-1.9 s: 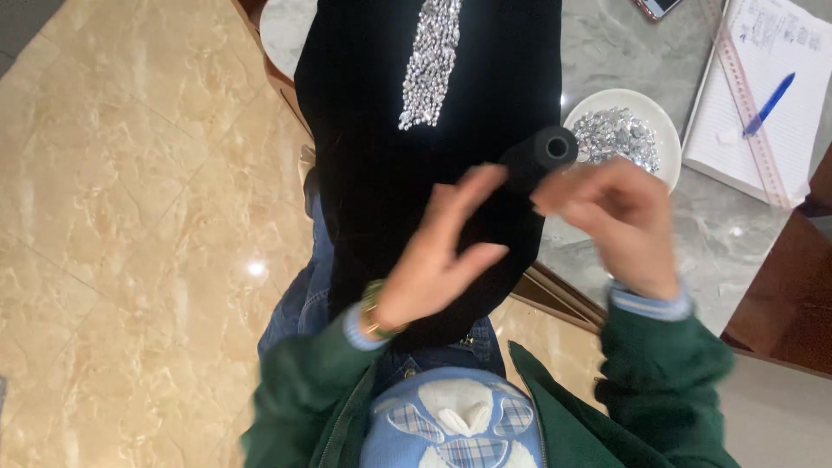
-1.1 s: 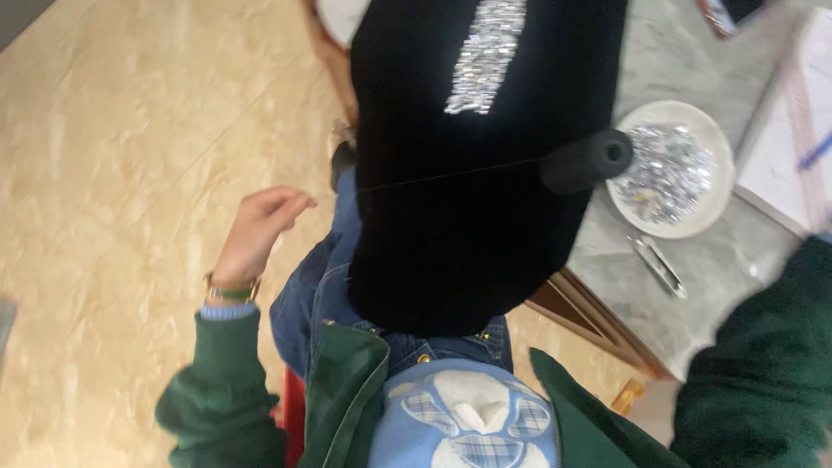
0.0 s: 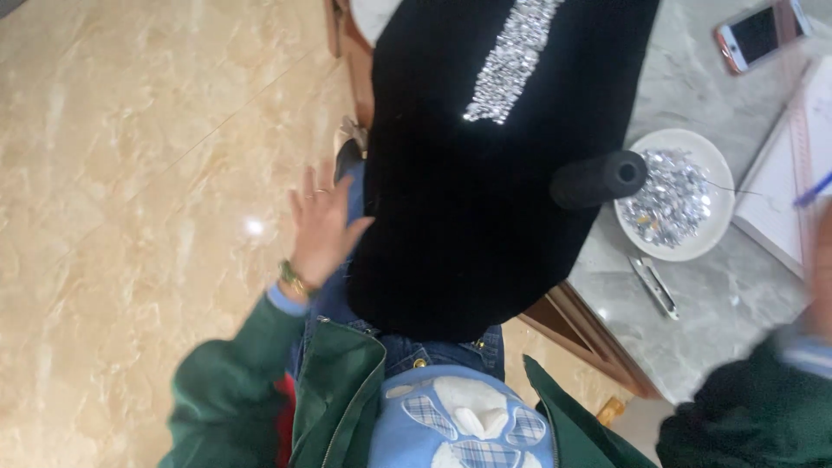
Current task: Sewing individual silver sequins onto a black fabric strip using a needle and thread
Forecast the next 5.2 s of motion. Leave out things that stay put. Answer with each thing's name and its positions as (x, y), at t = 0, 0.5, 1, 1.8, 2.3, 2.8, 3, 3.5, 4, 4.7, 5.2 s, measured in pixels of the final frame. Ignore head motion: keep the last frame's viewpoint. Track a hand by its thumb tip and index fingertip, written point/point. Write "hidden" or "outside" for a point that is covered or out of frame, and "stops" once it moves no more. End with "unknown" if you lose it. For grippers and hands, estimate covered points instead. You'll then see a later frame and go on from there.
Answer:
black sewing thread: (754, 194) hidden hidden (531, 177) (523, 162) (513, 162) (513, 163) (511, 166) (476, 140) (488, 162) (533, 145)
thin sewing needle: hidden hidden hidden hidden (535, 146) (500, 176) (496, 180) hidden hidden hidden hidden
left hand: (369, 223)/(350, 180) (397, 195)/(424, 163) (471, 222)/(508, 235) (468, 158)/(445, 195) (485, 163)/(508, 171) (468, 153)/(504, 164) (482, 160)/(518, 171) (423, 165)/(424, 209) (380, 153)/(408, 121) (394, 132)/(384, 175) (442, 147)/(464, 167)
right hand: (746, 245)/(782, 216) (682, 132)/(663, 133) (658, 140)/(647, 149) (640, 125)/(654, 147) (532, 161)/(524, 119) (519, 154)/(514, 158) (493, 205)/(483, 135) (675, 112)/(658, 144) (543, 146)/(559, 162) (576, 144)/(612, 199) (617, 94)/(616, 133)

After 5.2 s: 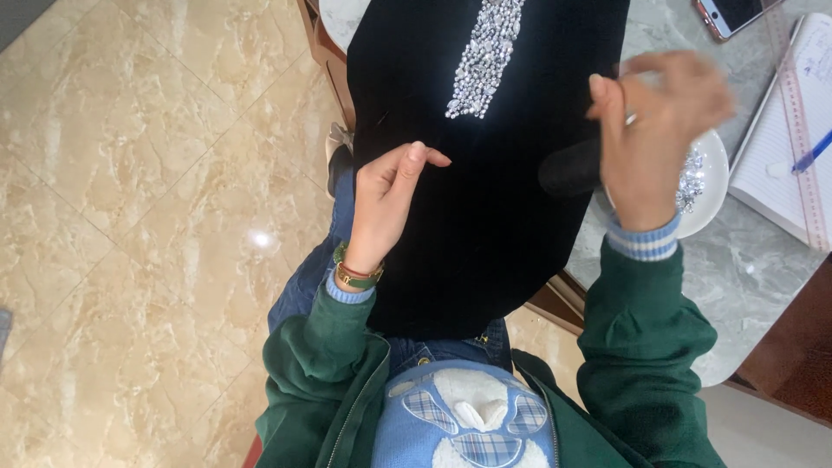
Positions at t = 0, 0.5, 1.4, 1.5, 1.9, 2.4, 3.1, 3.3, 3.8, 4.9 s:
black sewing thread: (514, 135) (484, 173) (479, 162) (479, 163) hidden hidden (497, 175) (489, 170) (480, 168) hidden
left hand: (421, 147)/(447, 164) (442, 158)/(466, 177) (382, 139)/(378, 184) (383, 138)/(378, 184) (400, 138)/(378, 179) (468, 168)/(468, 199) (484, 185)/(496, 132) (438, 173)/(440, 215) (455, 164)/(443, 194) (477, 183)/(469, 123)
right hand: (594, 75)/(599, 115) (514, 170)/(508, 183) (573, 119)/(586, 176) (576, 120)/(587, 177) (628, 106)/(589, 98) (472, 169)/(430, 145) (500, 166)/(498, 181) (534, 140)/(524, 161) (550, 171)/(508, 154) (509, 146)/(518, 182)

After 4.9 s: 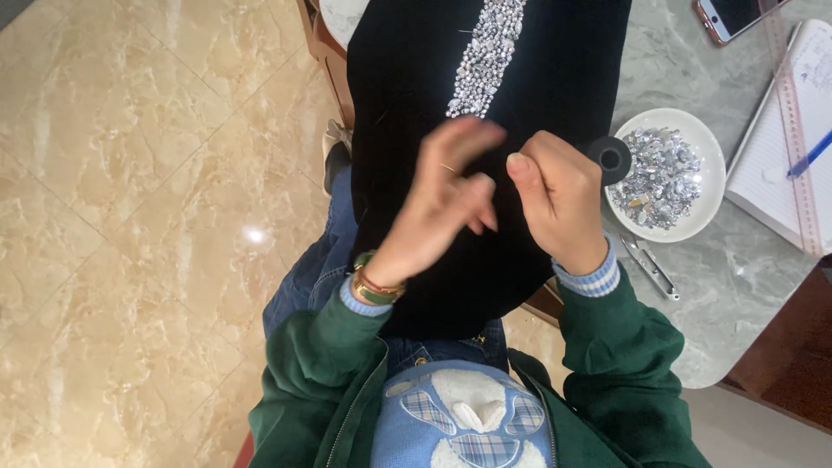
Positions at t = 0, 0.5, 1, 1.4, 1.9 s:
left hand: (481, 181)/(473, 120) (481, 170)/(476, 165) (476, 153)/(461, 194) (461, 171)/(427, 197) (473, 254)/(448, 260)
right hand: (514, 144)/(521, 181) (503, 168)/(512, 200) (491, 155)/(517, 198) (521, 153)/(515, 159) (675, 136)/(675, 155)

